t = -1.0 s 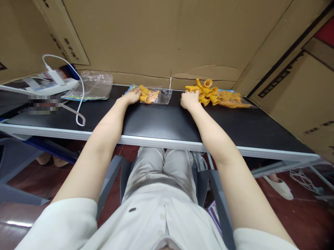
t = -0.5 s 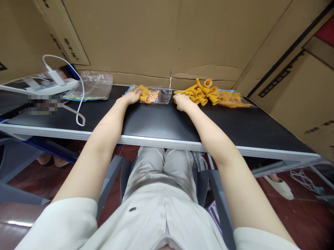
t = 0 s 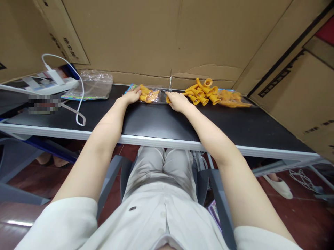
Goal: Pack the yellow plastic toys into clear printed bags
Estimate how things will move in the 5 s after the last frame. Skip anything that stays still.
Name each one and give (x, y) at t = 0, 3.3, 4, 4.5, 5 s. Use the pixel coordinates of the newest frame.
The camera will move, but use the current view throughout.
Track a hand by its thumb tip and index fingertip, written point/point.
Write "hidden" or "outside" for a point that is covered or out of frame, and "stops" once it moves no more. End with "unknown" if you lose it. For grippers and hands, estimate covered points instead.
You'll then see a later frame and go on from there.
clear printed plastic bag: (149, 96) (158, 99) stops
yellow plastic toy horn: (168, 99) (165, 105) stops
left hand: (142, 92)/(141, 88) (152, 87)/(155, 90) (152, 91)/(152, 90) (147, 87)/(149, 89) (149, 91)/(150, 89)
right hand: (172, 101)/(166, 94) (166, 100)/(166, 99) (172, 101)/(171, 101) (169, 99)/(168, 96) (170, 101)/(168, 100)

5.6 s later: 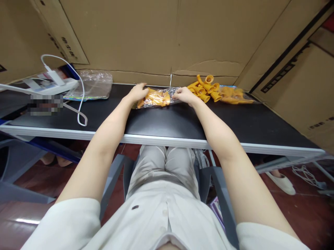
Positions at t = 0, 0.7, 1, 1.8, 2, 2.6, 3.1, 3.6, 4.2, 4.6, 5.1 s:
clear printed plastic bag: (156, 98) (164, 105) (164, 107) (160, 109) (160, 108) (160, 108) (162, 109) (161, 109) (163, 111) (163, 114) (173, 102)
left hand: (147, 91)/(147, 85) (162, 91)/(156, 95) (164, 92)/(163, 92) (150, 93)/(149, 95) (151, 96)/(149, 94) (150, 95)/(152, 91) (146, 97)/(151, 96) (148, 95)/(152, 97) (157, 91)/(157, 96) (161, 91)/(161, 98) (158, 95)/(166, 89)
right hand: (172, 97)/(174, 99) (179, 94)/(181, 91) (178, 95)/(181, 88) (173, 98)/(173, 92) (175, 98)/(176, 94) (178, 97)/(177, 93) (183, 100)/(178, 98) (170, 97)/(179, 98) (170, 100)/(174, 99) (167, 100)/(169, 100) (179, 90)/(182, 89)

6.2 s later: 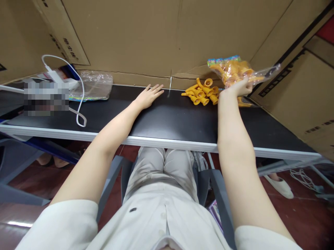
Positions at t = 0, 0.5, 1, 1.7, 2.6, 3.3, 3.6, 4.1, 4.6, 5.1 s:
clear printed plastic bag: (237, 72) hidden hidden (241, 98) stops
clear printed plastic bag: (91, 86) (91, 86) (91, 86) (91, 86) (90, 86) (91, 86) (91, 86) (91, 87) (97, 85) (143, 72)
left hand: (153, 99)/(166, 92) (157, 98)/(167, 95) (158, 98)/(167, 96) (157, 98)/(166, 96) (121, 96)/(110, 93) (123, 95)/(114, 94) (122, 94)/(112, 94) (123, 93)/(117, 91) (113, 92)/(112, 87) (143, 85)/(149, 84)

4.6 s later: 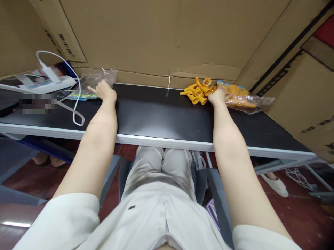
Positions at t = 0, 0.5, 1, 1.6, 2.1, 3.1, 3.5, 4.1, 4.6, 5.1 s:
clear printed plastic bag: (94, 83) (140, 70) (162, 85) (146, 84) (145, 84) (135, 92) (134, 92) (140, 91) (145, 90) (151, 95)
yellow plastic toy horn: hidden hidden hidden hidden (198, 92) (165, 96) (166, 96) (166, 96) (169, 99) (159, 100)
left hand: (110, 90)/(110, 85) (141, 84)/(147, 82) (148, 97)/(150, 99) (137, 94)/(134, 94) (136, 95)/(131, 92) (147, 97)/(147, 97) (152, 102)/(150, 101) (156, 98)/(158, 97) (163, 102)/(166, 100) (143, 90)/(142, 83)
right hand: (208, 94)/(214, 88) (208, 94)/(214, 88) (208, 94)/(215, 88) (203, 85)/(203, 84) (195, 95)/(197, 91) (166, 101)/(172, 97) (167, 101)/(173, 97) (167, 99)/(170, 95) (165, 102)/(166, 100) (165, 105)/(164, 99)

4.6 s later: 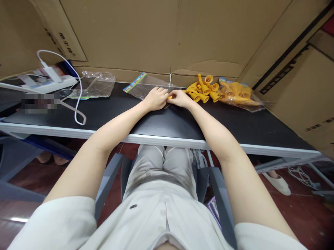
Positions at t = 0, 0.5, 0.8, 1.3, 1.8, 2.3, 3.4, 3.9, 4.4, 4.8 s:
clear printed plastic bag: (146, 88) (152, 94) (153, 94) (166, 97) (167, 98) (163, 96) (154, 91) stops
yellow plastic toy horn: (170, 97) (160, 99) (160, 98) (160, 97) (158, 99) (154, 98) (145, 95) stops
yellow plastic toy horn: hidden hidden hidden hidden hidden (192, 91) hidden (183, 92) (183, 93) (179, 90)
left hand: (164, 101)/(167, 99) (144, 89)/(143, 82) unknown

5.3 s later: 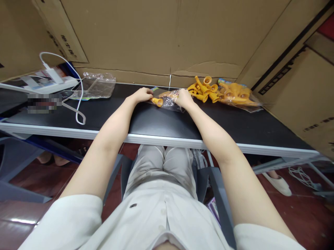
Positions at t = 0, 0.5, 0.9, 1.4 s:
right hand: (172, 99)/(172, 98) (170, 99)/(168, 96) (169, 101)/(165, 95) (168, 102)/(165, 96)

